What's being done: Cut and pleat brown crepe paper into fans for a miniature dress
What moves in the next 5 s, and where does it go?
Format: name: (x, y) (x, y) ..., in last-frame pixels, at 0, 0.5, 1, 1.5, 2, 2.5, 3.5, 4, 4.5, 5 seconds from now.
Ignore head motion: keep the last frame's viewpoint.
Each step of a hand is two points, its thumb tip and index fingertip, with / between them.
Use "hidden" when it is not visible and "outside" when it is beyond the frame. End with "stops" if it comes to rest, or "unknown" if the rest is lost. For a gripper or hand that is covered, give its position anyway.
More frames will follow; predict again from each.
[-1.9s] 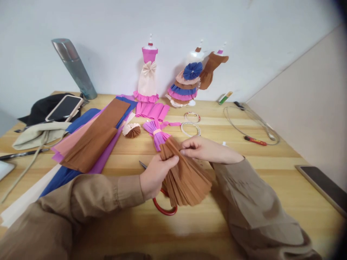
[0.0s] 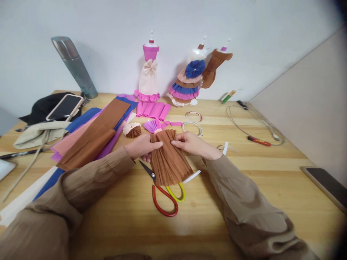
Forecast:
pleated brown crepe paper: (170, 159) (170, 160) (169, 146) (178, 134) (173, 140) (170, 137) (168, 144) (167, 148) (169, 157) (172, 167)
left hand: (165, 147)/(160, 152) (170, 147)/(164, 152) (171, 134)/(171, 137) (171, 133)/(168, 139) (172, 140)/(168, 142) (166, 125)/(172, 128) (173, 136)/(176, 134) (175, 140)/(177, 142) (185, 152)/(180, 157) (186, 163)/(185, 165)
right hand: (171, 141)/(182, 146) (167, 147)/(175, 151) (168, 144)/(173, 145) (178, 132)/(179, 132) (170, 139)/(169, 135) (171, 136)/(169, 131) (172, 131)/(174, 141) (169, 137)/(174, 147) (167, 142)/(168, 142) (168, 148)/(162, 140)

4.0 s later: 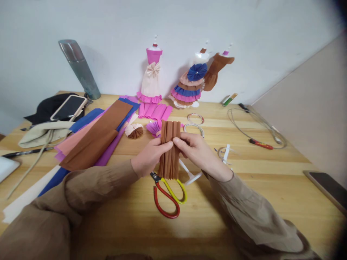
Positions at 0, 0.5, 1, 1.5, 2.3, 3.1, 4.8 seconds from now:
pleated brown crepe paper: (170, 149) (172, 158) (174, 168) (176, 166) (150, 127) (170, 172) (168, 148)
mini mannequin with purple pleated paper: (157, 130) (157, 130) (157, 130) (157, 130) (166, 139) (162, 138) (160, 131)
left hand: (178, 141)/(180, 144) (188, 154)/(183, 159) (189, 165)/(187, 167) (185, 157)/(186, 166) (151, 115)/(156, 122) (160, 170)/(160, 172) (162, 147)/(170, 143)
right hand: (172, 138)/(177, 149) (170, 144)/(171, 143) (171, 149)/(165, 141) (173, 145)/(166, 139) (170, 157)/(176, 159) (176, 150)/(167, 148) (177, 158)/(164, 149)

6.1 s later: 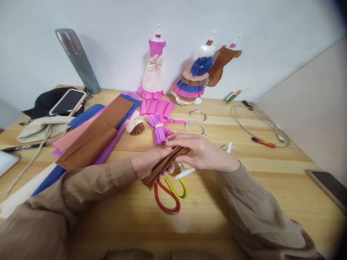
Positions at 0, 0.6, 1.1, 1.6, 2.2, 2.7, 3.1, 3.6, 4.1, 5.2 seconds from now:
pleated brown crepe paper: (165, 164) (168, 163) (170, 145) (164, 144) (162, 145) (163, 146) (165, 146) (162, 148) (163, 149) (165, 143)
left hand: (176, 144)/(176, 163) (178, 147)/(179, 159) (174, 139)/(173, 137) (171, 141)/(169, 135) (168, 141)/(167, 136) (172, 142)/(169, 138) (172, 144)/(169, 138) (170, 139)/(167, 136) (172, 140)/(169, 138) (174, 141)/(172, 135)
right hand: (174, 156)/(163, 147) (177, 150)/(168, 137) (186, 127)/(183, 131) (171, 144)/(174, 146) (173, 144)/(174, 149) (173, 144)/(174, 150) (174, 143)/(177, 150) (171, 145)/(176, 152) (170, 147)/(174, 153) (173, 138)/(180, 146)

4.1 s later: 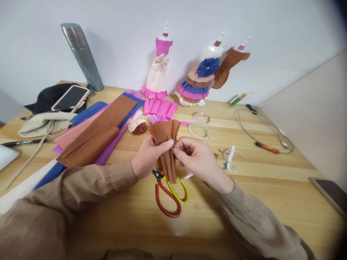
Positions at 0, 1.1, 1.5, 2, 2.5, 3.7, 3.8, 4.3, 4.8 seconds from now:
pleated brown crepe paper: (166, 150) (169, 144) (169, 147) (168, 154) (170, 161) (176, 151) (177, 148) stops
left hand: (177, 141)/(173, 140) (179, 142)/(176, 137) (180, 145)/(178, 145) (189, 159)/(185, 153) (186, 161)/(184, 163) (180, 146)/(180, 152) (178, 145)/(180, 151) (179, 139)/(188, 154) (177, 139)/(181, 146)
right hand: (173, 149)/(177, 155) (177, 140)/(184, 148) (174, 144)/(181, 153) (174, 148)/(178, 152) (182, 145)/(180, 148) (187, 134)/(182, 135) (188, 138)/(181, 137) (180, 143)/(181, 144) (183, 142)/(182, 141)

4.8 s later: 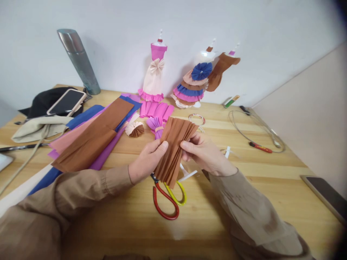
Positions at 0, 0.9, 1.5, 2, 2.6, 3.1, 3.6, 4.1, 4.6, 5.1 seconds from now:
pleated brown crepe paper: (173, 150) (174, 147) (177, 147) (176, 143) (176, 147) (172, 147) (168, 153) (169, 146) (171, 149) (170, 153)
left hand: (173, 141)/(178, 148) (179, 153)/(183, 147) (180, 159)/(184, 148) (180, 152)/(174, 155) (181, 150)/(177, 158) (174, 143)/(172, 157) (174, 148)/(175, 164) (176, 147)/(172, 159) (180, 164)/(174, 162) (178, 169)/(174, 165)
right hand: (178, 144)/(178, 143) (179, 142)/(177, 140) (180, 137)/(179, 134) (181, 140)/(179, 126) (187, 134)/(184, 130) (189, 154)/(184, 144) (179, 156)/(179, 155) (181, 153)/(180, 155) (180, 148)/(178, 151) (179, 148)/(176, 150)

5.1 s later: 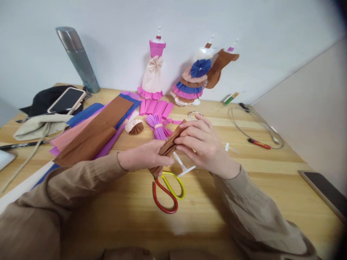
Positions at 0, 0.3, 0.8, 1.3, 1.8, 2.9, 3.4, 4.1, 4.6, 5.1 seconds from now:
pleated brown crepe paper: (169, 148) (168, 147) (169, 142) (165, 148) (164, 154) (157, 164) (154, 141) (161, 171) (163, 170) (157, 160)
red and yellow scissors: (164, 185) (164, 185) (164, 185) (164, 185) (164, 185) (160, 196) (172, 190) (208, 153) stops
left hand: (176, 164)/(172, 160) (181, 158)/(171, 162) (168, 140)/(170, 128) (161, 164)/(159, 163) (147, 150)/(145, 155) (145, 157)/(145, 159) (140, 146)/(139, 147) (155, 178)/(150, 183) (156, 176)/(151, 181) (155, 175)/(150, 178)
right hand: (177, 144)/(175, 146) (180, 143)/(178, 148) (181, 140)/(179, 144) (166, 155)/(166, 160) (179, 167)/(178, 166) (161, 190)/(161, 181) (181, 195)/(173, 188) (194, 177)/(191, 174) (198, 182)/(195, 174) (158, 178)/(160, 180)

